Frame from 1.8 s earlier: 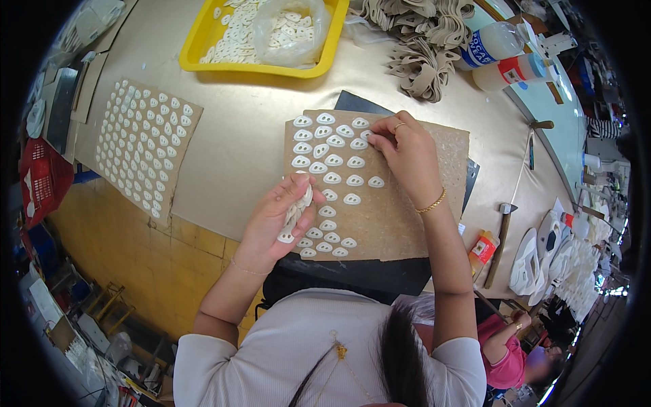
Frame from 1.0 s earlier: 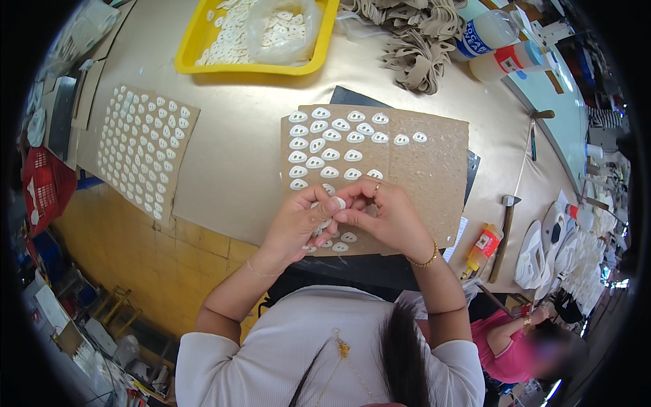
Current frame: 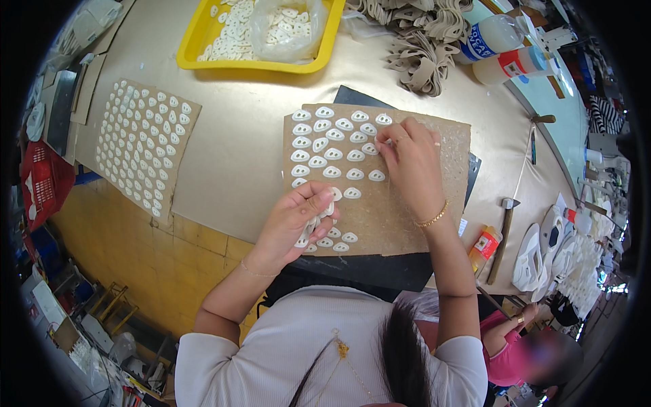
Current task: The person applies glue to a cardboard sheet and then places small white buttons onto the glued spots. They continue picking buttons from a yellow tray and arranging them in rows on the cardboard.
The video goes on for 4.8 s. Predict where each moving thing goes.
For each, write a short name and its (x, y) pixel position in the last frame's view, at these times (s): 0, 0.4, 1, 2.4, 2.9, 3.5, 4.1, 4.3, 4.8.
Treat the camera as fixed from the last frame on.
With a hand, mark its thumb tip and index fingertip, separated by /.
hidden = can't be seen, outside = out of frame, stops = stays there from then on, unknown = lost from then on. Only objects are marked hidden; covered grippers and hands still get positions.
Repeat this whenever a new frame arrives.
handful of white buttons: (313, 222) (320, 227) (301, 215) (307, 220) (319, 217) (318, 218) (323, 227) (327, 237) (326, 227)
white two-hole button: hidden (347, 201) (386, 155) (368, 165) stops
white two-hole button: hidden hidden hidden hidden (341, 207) (385, 151) stops
white two-hole button: hidden hidden hidden hidden hidden hidden (339, 198) (353, 213) (395, 162)
left hand: (325, 191)/(335, 194) (333, 200)/(333, 209) (306, 185)/(312, 194) (316, 189)/(329, 186) (330, 195)/(325, 202) (319, 193)/(343, 186) (340, 201)/(337, 206) (343, 211)/(337, 222) (341, 200)/(353, 198)
right hand: (380, 147)/(384, 141) (345, 212)/(342, 196) (392, 158)/(386, 148) (375, 165)/(380, 158) (342, 216)/(346, 208) (390, 152)/(394, 150) (381, 167)/(387, 156) (356, 220)/(352, 206) (399, 165)/(400, 159)

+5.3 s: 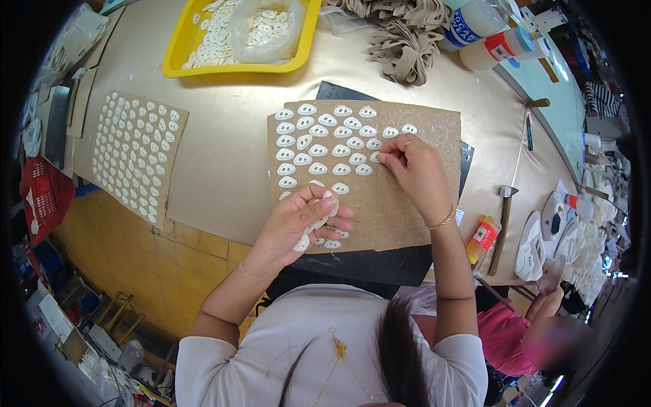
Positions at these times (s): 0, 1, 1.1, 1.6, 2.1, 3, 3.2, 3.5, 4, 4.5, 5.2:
handful of white buttons: (316, 223) (322, 216) (322, 217) (318, 217) (318, 215) (318, 219) (320, 216) (317, 222) (316, 222) (316, 223) (327, 233)
white two-hole button: hidden (357, 178) (366, 166) (385, 119) stops
white two-hole button: hidden hidden hidden hidden hidden (406, 129) (407, 127) (406, 116) (387, 115) stops
left hand: (329, 196)/(336, 197) (334, 191)/(343, 196) (333, 190)/(344, 195) (328, 192)/(344, 184) (327, 189)/(337, 184) (325, 188)/(343, 191) (327, 187)/(346, 183) (331, 195)/(344, 189) (329, 188)/(337, 193) (327, 187)/(335, 195) (340, 198)/(335, 214)
right hand: (384, 157)/(388, 149) (364, 176)/(360, 163) (372, 167)/(367, 152) (394, 120)/(393, 116) (390, 121)/(393, 117) (407, 130)/(403, 119) (410, 130)/(404, 111) (411, 121)/(408, 109) (396, 114)/(394, 109) (395, 111)/(396, 105) (352, 223)/(357, 214)

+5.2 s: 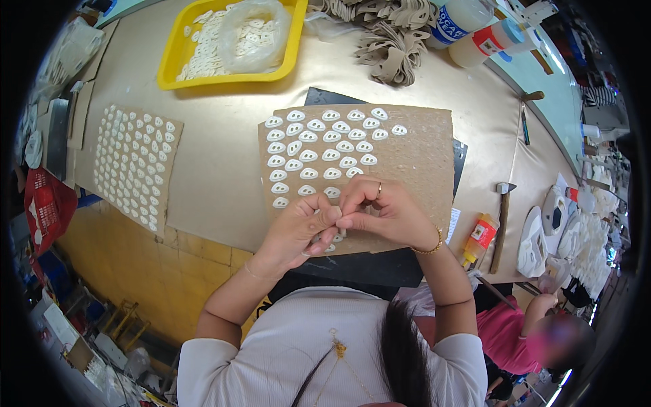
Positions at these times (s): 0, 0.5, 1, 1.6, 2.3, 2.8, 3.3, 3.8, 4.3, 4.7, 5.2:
handful of white buttons: (319, 236) (261, 205) (261, 224) (274, 232) (294, 249) (302, 250) (270, 230) (276, 237) (291, 242) (277, 237) (284, 244)
white two-hole button: (339, 221) (337, 221) (339, 222) (349, 184) stops
white two-hole button: hidden hidden hidden hidden (321, 217) (324, 228) (333, 206) (330, 204) stops
white two-hole button: hidden hidden hidden hidden hidden hidden hidden hidden (319, 223) (330, 216) (330, 217)
left hand: (331, 202)/(327, 218) (253, 170)/(276, 161) (258, 188)/(271, 182) (278, 199)/(288, 195) (310, 215)/(307, 225) (319, 227)/(319, 239) (265, 201)/(286, 191) (278, 207)/(284, 208) (288, 210)/(301, 224) (276, 204)/(292, 200) (288, 213)/(291, 223)
right hand: (343, 226)/(348, 216) (347, 225)/(349, 212) (342, 228)/(339, 216) (354, 183)/(357, 181) (324, 224)/(326, 216) (329, 227)/(332, 224) (336, 208)/(338, 205) (333, 202)/(345, 200) (325, 224)/(324, 218) (336, 219)/(340, 220) (336, 217)/(346, 211)

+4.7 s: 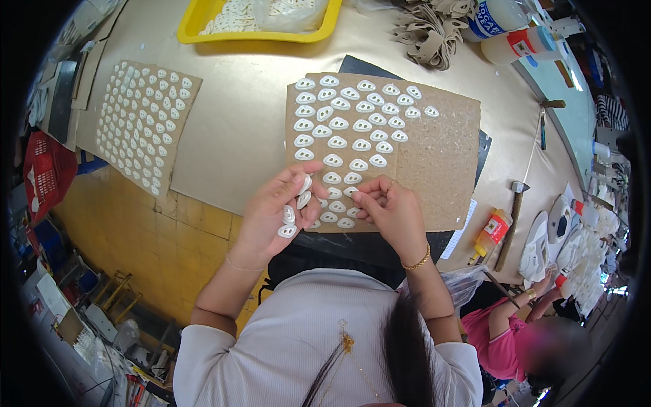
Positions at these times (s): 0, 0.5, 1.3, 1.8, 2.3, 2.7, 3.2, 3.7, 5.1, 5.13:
handful of white buttons: (295, 208) (303, 215) (310, 222) (315, 225) (313, 227) (315, 229) (314, 229) (339, 228) hidden hidden
white two-hole button: hidden hidden hidden hidden (381, 184) (369, 192) stops
white two-hole button: hidden hidden hidden hidden hidden hidden hidden (351, 212) (370, 205) (370, 205)
left hand: (298, 171)/(316, 169) (312, 181)/(312, 193) (323, 186)/(342, 183) (327, 188)/(330, 195) (324, 188)/(340, 189) (333, 205)/(342, 176) (331, 193)/(336, 190) (350, 218)/(340, 191) (319, 253)/(321, 243) (318, 253)/(320, 245)
right hand: (357, 195)/(360, 197) (358, 193)/(368, 187) (374, 177)/(378, 182) (377, 175)/(390, 179) (387, 189)/(387, 185) (377, 190)/(378, 188) (376, 187)/(380, 190) (359, 209)/(357, 210) (375, 210)/(386, 197) (375, 212)/(386, 200)

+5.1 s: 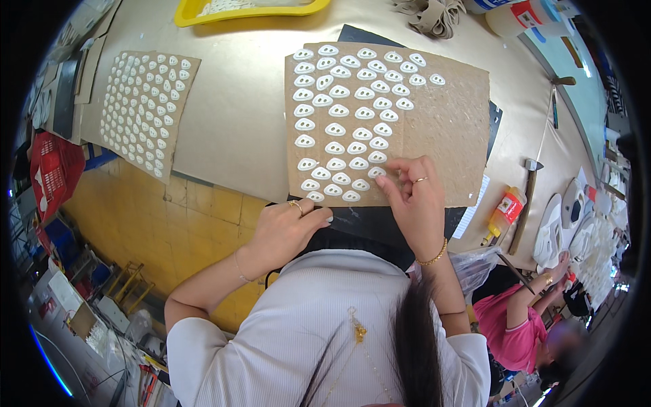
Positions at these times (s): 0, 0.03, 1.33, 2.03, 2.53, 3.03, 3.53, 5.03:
handful of white buttons: hidden hidden hidden (321, 217) (320, 214) (319, 212) (319, 203) hidden
white two-hole button: hidden hidden (337, 223) (380, 180) stops
white two-hole button: hidden hidden hidden hidden (347, 218) (372, 197) stops
white two-hole button: hidden hidden hidden hidden hidden hidden (342, 205) (406, 118)
left hand: (325, 225)/(326, 215) (324, 226)/(325, 217) (326, 228)/(331, 229) (333, 210)/(320, 157) (351, 228)/(355, 185) (322, 206)/(325, 166) (336, 202)/(329, 157) (349, 172)/(326, 125)
right hand: (383, 179)/(394, 165) (383, 182)/(394, 168) (343, 224)/(342, 219) (389, 180)/(399, 177) (354, 219)/(354, 217) (375, 201)/(378, 197) (368, 197)/(379, 182) (414, 120)/(418, 116)

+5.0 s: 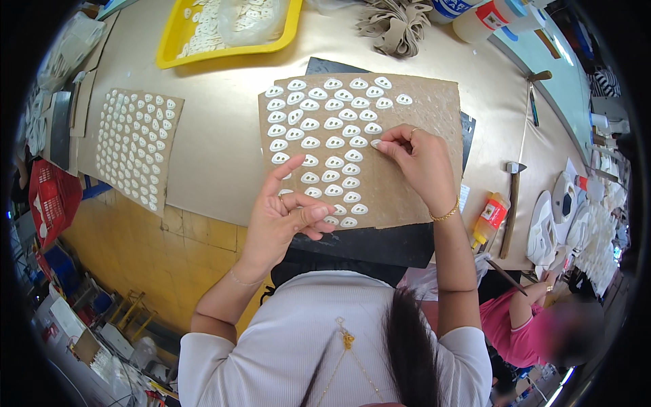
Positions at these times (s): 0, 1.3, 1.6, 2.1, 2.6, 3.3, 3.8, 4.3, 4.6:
white two-hole button: hidden (398, 178) (393, 170) (395, 168) (374, 156) (356, 142) (366, 150) (374, 155) (374, 155)
handful of white buttons: hidden hidden hidden (203, 36) (194, 30) (215, 53) (332, 177) (322, 185) (327, 181)
white two-hole button: hidden hidden hidden hidden hidden hidden (364, 156) (370, 172) (371, 170)
left hand: (322, 204)/(301, 160) (219, 58)/(215, 43) (226, 48)/(213, 21) (210, 44)/(204, 34) (199, 23)/(200, 21) (209, 35)/(222, 27) (335, 150)/(350, 148) (335, 167)/(342, 153) (343, 169)/(344, 151)
right hand: (384, 145)/(388, 141) (385, 180)/(388, 172) (398, 173)/(398, 159) (395, 167)/(393, 156) (377, 160)/(381, 157) (358, 159)/(366, 142) (364, 160)/(366, 146) (375, 177)/(378, 168) (378, 167)/(385, 161)

